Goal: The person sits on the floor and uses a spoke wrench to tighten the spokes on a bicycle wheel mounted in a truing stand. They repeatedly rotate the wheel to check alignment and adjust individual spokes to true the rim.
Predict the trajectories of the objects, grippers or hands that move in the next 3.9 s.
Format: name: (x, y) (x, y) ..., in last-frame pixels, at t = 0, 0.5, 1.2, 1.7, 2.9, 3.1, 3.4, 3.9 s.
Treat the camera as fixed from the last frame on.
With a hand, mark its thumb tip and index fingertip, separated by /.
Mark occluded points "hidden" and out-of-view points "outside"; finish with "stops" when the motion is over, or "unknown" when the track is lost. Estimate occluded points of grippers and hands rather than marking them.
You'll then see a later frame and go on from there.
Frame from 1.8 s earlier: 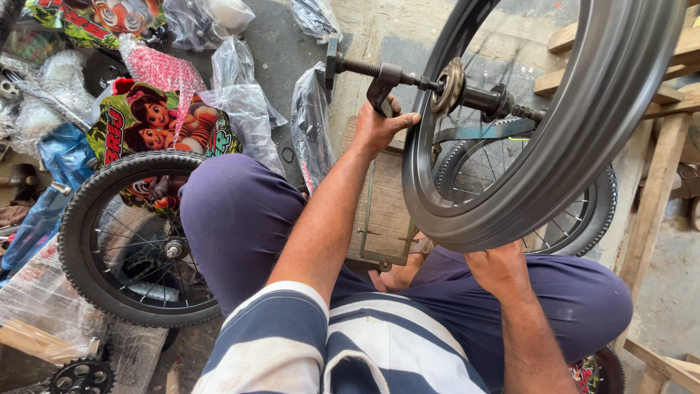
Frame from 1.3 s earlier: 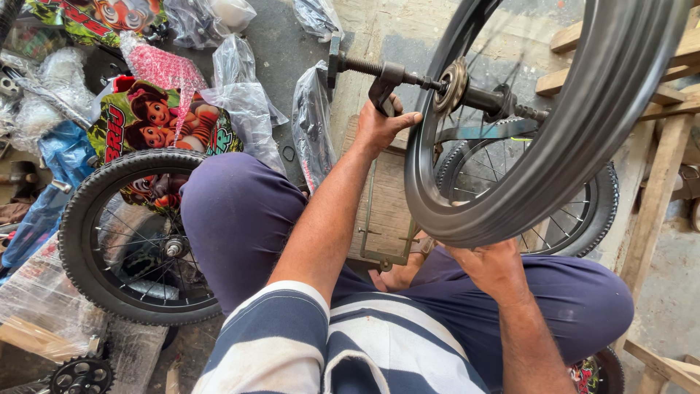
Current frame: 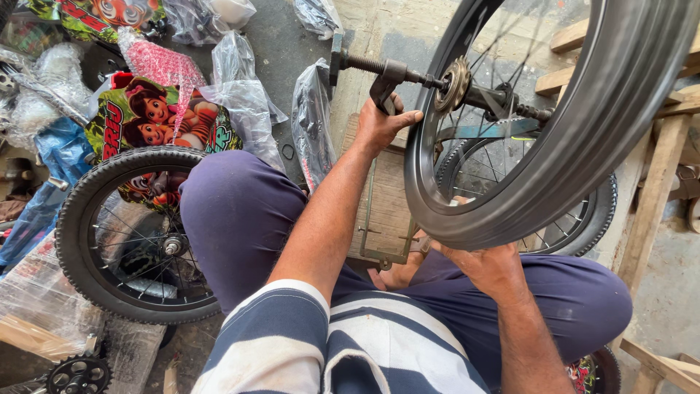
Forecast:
small round metal spoke wrench: hidden hidden (549, 247) hidden hidden hidden (493, 253) hidden
right hand: (433, 244)/(442, 220) (436, 254)/(467, 197) (510, 262)/(548, 187) (411, 229)/(424, 199) (404, 244)/(425, 208) (449, 271)/(478, 196) (453, 238)/(474, 213) (410, 232)/(435, 195)

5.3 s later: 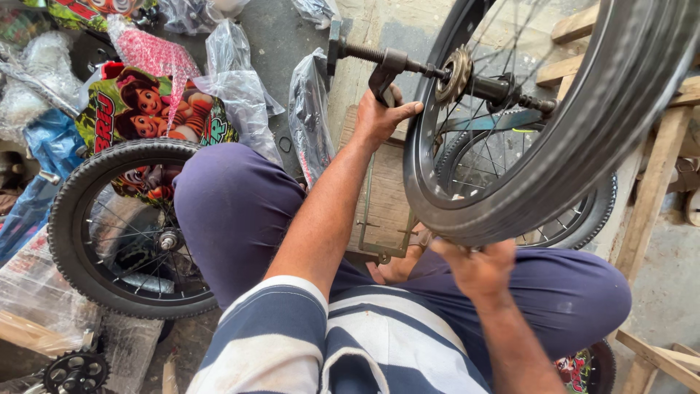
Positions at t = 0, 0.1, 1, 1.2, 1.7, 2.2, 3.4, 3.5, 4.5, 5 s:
black spoked bicycle wheel with sprocket: (499, 92) (495, 93) (513, 97) (513, 97) (514, 97) (507, 93) (501, 97) (498, 94) (497, 85) (494, 79)
small round metal spoke wrench: hidden (489, 245) (441, 153) (441, 155) (440, 157) (441, 149) (449, 145) (446, 142) (440, 149) (438, 153)
left hand: (420, 108)/(397, 100) (415, 104)/(370, 91) (418, 134)/(409, 133) (417, 135)/(409, 135) (418, 136)/(408, 135) (416, 136)/(408, 135) (417, 140)/(400, 143) (415, 141)/(398, 147) (435, 154)/(437, 141) (416, 140)/(405, 137)
right hand: (436, 250)/(446, 227) (468, 246)/(469, 230) (445, 160)/(449, 146) (435, 167)/(450, 154) (435, 168)/(447, 151) (449, 151)/(450, 138) (453, 150)/(455, 136) (446, 141)/(449, 124) (448, 177)/(455, 144) (448, 151)/(441, 133)

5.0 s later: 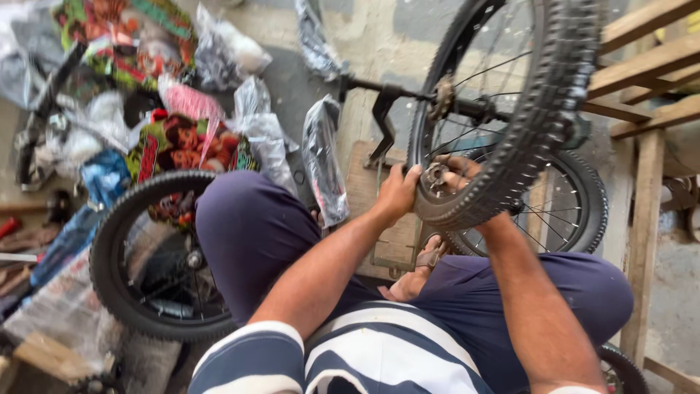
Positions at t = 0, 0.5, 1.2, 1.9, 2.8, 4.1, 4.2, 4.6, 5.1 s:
right hand: (445, 174)/(438, 159) (437, 181)/(443, 171) (443, 183)/(442, 163) (435, 181)/(443, 157) (455, 168)/(451, 154) (433, 178)/(447, 165) (430, 178)/(443, 161) (432, 175)/(431, 161) (424, 172)/(440, 156)

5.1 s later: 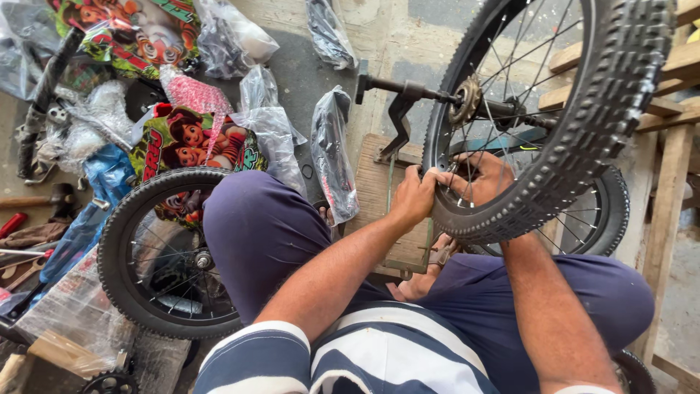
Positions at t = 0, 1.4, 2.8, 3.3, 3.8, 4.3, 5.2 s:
black spoked bicycle wheel with sprocket: (509, 114) (512, 113) (491, 114) (501, 122) stops
small round metal spoke wrench: (451, 173) (452, 169) hidden hidden (598, 196) hidden hidden
left hand: (432, 171)/(419, 169) (435, 170)/(419, 174) (419, 139)/(405, 130) (420, 140)/(403, 138) (428, 140)/(405, 142) stops
right hand: (442, 176)/(459, 159) (444, 170)/(459, 161) (496, 205)/(494, 202) (539, 210)/(533, 206) (568, 181)/(570, 165) (527, 186)/(534, 162) (623, 97)/(599, 84)

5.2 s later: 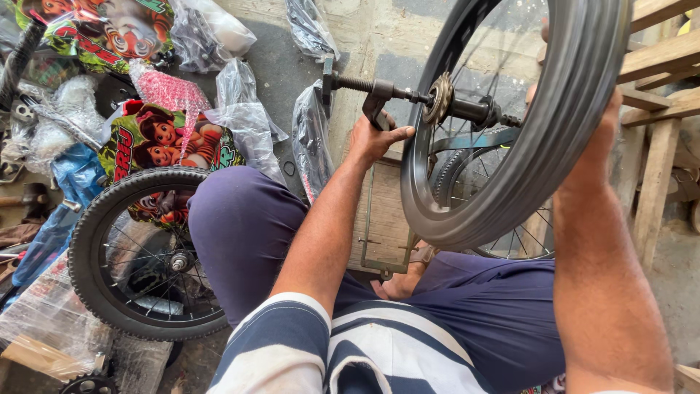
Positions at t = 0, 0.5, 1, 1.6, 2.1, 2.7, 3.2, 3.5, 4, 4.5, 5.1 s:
left hand: (413, 134)/(391, 135) (409, 130)/(387, 131) (411, 131)/(387, 132) (413, 130)/(391, 129) (412, 132)/(389, 131) (411, 132)/(390, 131) (411, 133)/(390, 132) (411, 133)/(390, 133) (411, 134)/(389, 134) (412, 132)/(390, 131) (409, 124)/(380, 119)
right hand: (611, 91)/(587, 77) (451, 223)/(454, 205) (445, 222)/(443, 205) (420, 245)/(435, 206) (405, 247)/(430, 207) (405, 243)/(433, 204) (406, 241)/(423, 217) (407, 243)/(425, 218) (405, 245)/(430, 209) (421, 249)/(431, 230) (555, 211)/(544, 181)

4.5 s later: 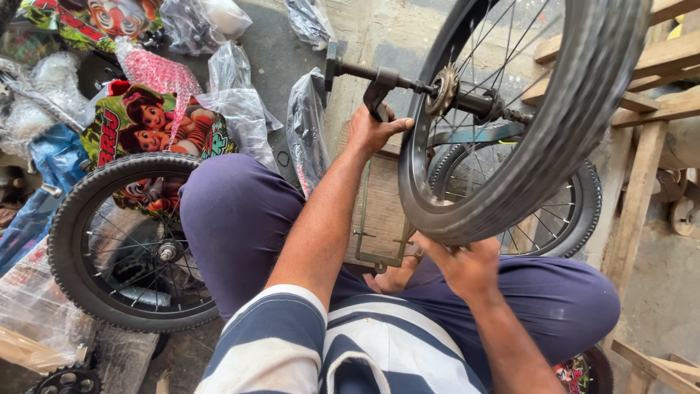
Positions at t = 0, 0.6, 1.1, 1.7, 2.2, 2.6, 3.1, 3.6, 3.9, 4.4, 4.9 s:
black spoked bicycle wheel with sprocket: (489, 106) (493, 107) (491, 105) (497, 105) (495, 103) (497, 105) (501, 105) (504, 109) (489, 105) (492, 95) (488, 102)
small round metal spoke wrench: hidden (543, 224) hidden hidden (444, 166) (440, 168) (458, 172) (446, 182) hidden hidden hidden
left hand: (412, 124)/(389, 122) (409, 115)/(380, 109) (432, 158)/(431, 146) (446, 154)/(441, 149) (436, 143)/(427, 134) (439, 144)/(435, 138) (444, 146)/(439, 143) (445, 150)/(440, 147) (437, 145)/(432, 136) (446, 172)/(441, 151) (450, 177)/(436, 158)
right hand: (421, 241)/(431, 223) (561, 205)/(549, 175) (442, 162)/(443, 157) (439, 170)/(435, 164) (451, 165)/(453, 157) (447, 171)/(446, 157) (452, 170)/(454, 160) (449, 170)/(445, 163) (442, 182)/(441, 161) (452, 177)/(457, 146) (426, 229)/(430, 215)

